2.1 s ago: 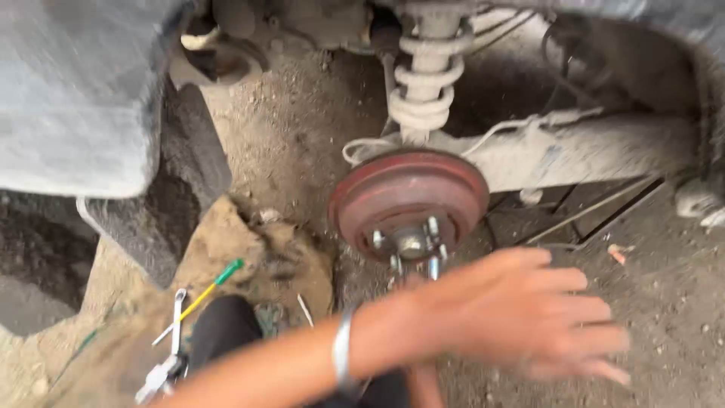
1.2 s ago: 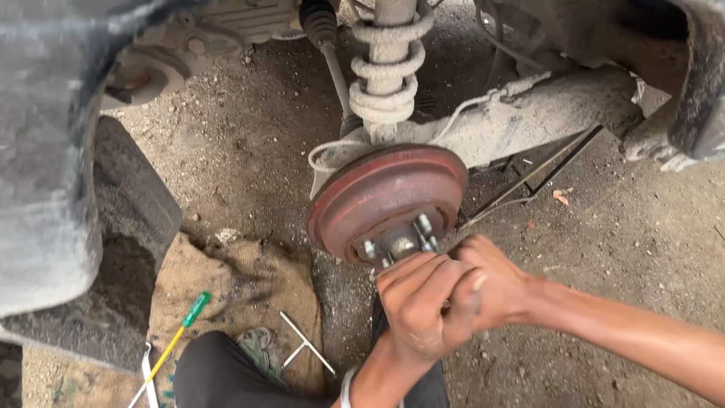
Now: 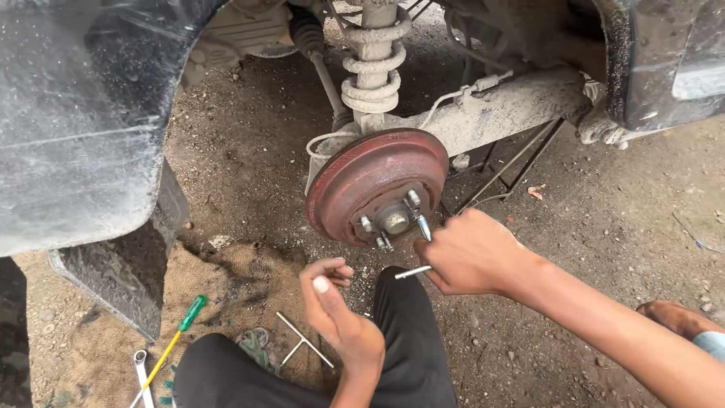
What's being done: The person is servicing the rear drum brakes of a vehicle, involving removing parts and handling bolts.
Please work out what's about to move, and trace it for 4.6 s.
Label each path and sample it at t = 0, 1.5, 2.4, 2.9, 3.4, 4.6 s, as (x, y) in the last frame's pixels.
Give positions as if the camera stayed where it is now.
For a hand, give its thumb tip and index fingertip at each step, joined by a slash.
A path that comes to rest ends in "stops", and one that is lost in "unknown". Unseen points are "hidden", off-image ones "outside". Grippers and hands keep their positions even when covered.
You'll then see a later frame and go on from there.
steel T-handle socket wrench: (426, 252) (434, 238) (438, 219) (447, 207) (459, 192) (417, 270)
left hand: (319, 280)/(343, 262) (422, 221)/(425, 232) (490, 276)/(485, 245) (523, 218)/(498, 218) (525, 194)/(487, 218) (354, 275)/(377, 291)

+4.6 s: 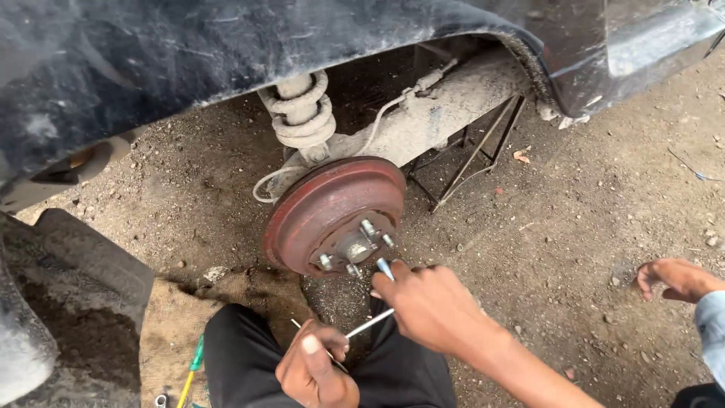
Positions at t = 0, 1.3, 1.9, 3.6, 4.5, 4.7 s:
steel T-handle socket wrench: (383, 304) (371, 285) hidden hidden (343, 363) (349, 368)
left hand: (305, 337)/(342, 338) (272, 335)/(314, 304) (359, 319)/(359, 310) (468, 207)/(445, 182) (338, 384)/(338, 379) (347, 390)/(340, 372)
right hand: (387, 298)/(390, 290) (362, 276)/(371, 268) (379, 326)/(393, 308) (386, 350)/(380, 330) (340, 396)/(331, 360) (343, 388)/(335, 350)

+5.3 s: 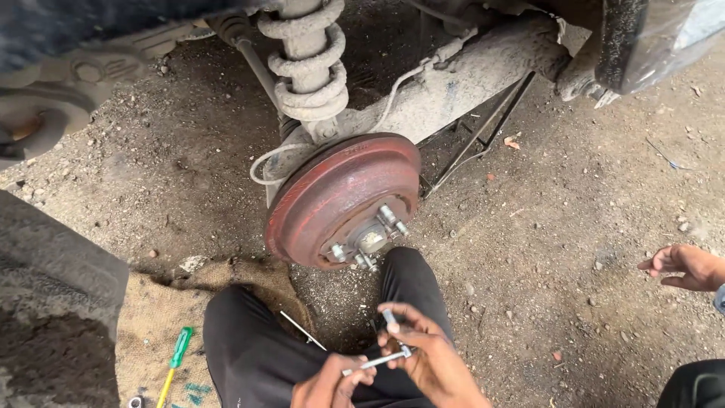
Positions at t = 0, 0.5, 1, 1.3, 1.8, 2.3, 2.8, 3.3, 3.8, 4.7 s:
steel T-handle socket wrench: (394, 346) (386, 312) (383, 317) (382, 323) (389, 312) (391, 314) (393, 309) (390, 311) (426, 329) (428, 230)
red brake drum: (343, 201) (343, 201) (343, 201) (343, 201) (343, 201) (343, 201) (343, 201) (343, 201) (343, 201) (367, 204)
left hand: (360, 370)/(361, 364) (349, 350)/(355, 345) (346, 351)/(356, 341) (305, 340)/(336, 313) (346, 334)/(334, 339) (292, 351)/(290, 344) (285, 357)/(296, 348) (314, 326)/(315, 340) (285, 271)/(248, 241) (285, 235)/(287, 258)
right hand: (395, 329)/(381, 309) (380, 284)/(386, 282) (374, 270)/(388, 280) (365, 275)/(383, 280) (366, 284)/(382, 293) (365, 283)/(384, 298) (367, 288)/(378, 302) (363, 280)/(387, 302) (396, 297)/(424, 317) (432, 199)/(428, 195)

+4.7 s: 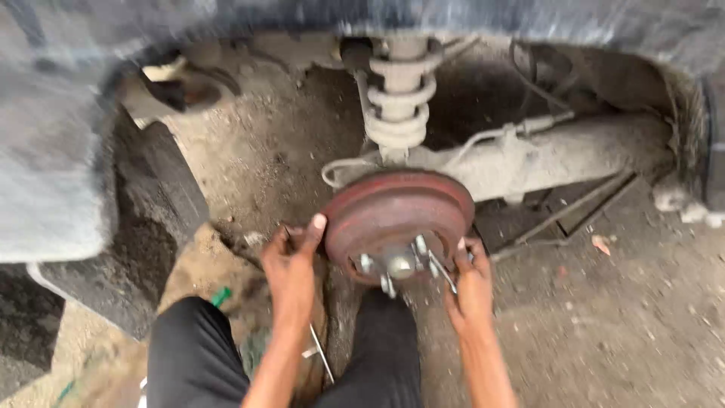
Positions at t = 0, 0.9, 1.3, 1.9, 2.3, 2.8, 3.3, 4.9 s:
red brake drum: (397, 227) (390, 210) (401, 223) (394, 205) (389, 211) (390, 227) stops
steel hammer: hidden hidden hidden hidden outside outside outside (208, 387)
left hand: (317, 219)/(311, 240) (394, 234)/(369, 155) (393, 228)/(367, 169) (380, 222)/(332, 172) (357, 210)/(316, 185) outside (250, 391)/(248, 402) outside
right hand: (458, 246)/(456, 242) (368, 289)/(362, 279) (476, 226)/(448, 215) (462, 234)/(450, 225) (453, 236)/(440, 223) (311, 308)/(310, 310) (295, 353)/(290, 345) (229, 378)/(205, 396)

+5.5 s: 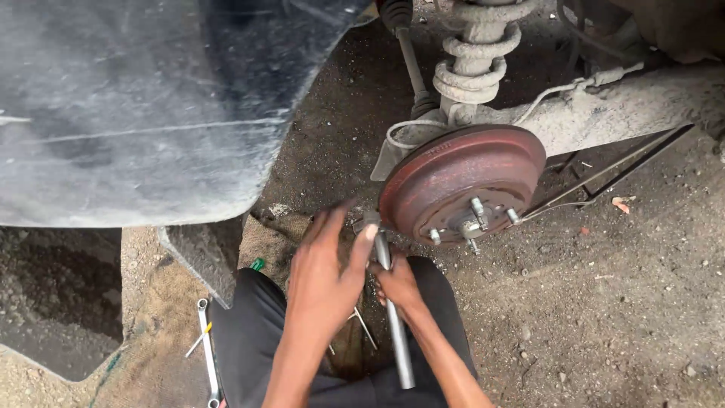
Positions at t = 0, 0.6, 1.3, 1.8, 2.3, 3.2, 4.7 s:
red brake drum: (462, 185) (470, 177) (485, 181) (495, 179) (491, 174) (486, 181) (420, 203)
steel hammer: (386, 266) (372, 210) hidden hidden hidden (392, 259) (506, 201)
left hand: (364, 230)/(349, 205) (505, 235)/(417, 140) (490, 170)/(419, 174) (468, 152)/(415, 156) (473, 142)/(423, 155) (473, 144)/(419, 156) (367, 183)/(365, 199)
right hand: (370, 265)/(378, 250) (427, 225)/(406, 206) (399, 238)/(398, 226) (392, 258)/(397, 238) (379, 248)/(380, 232) (370, 267)/(369, 261) (472, 222)/(475, 227)

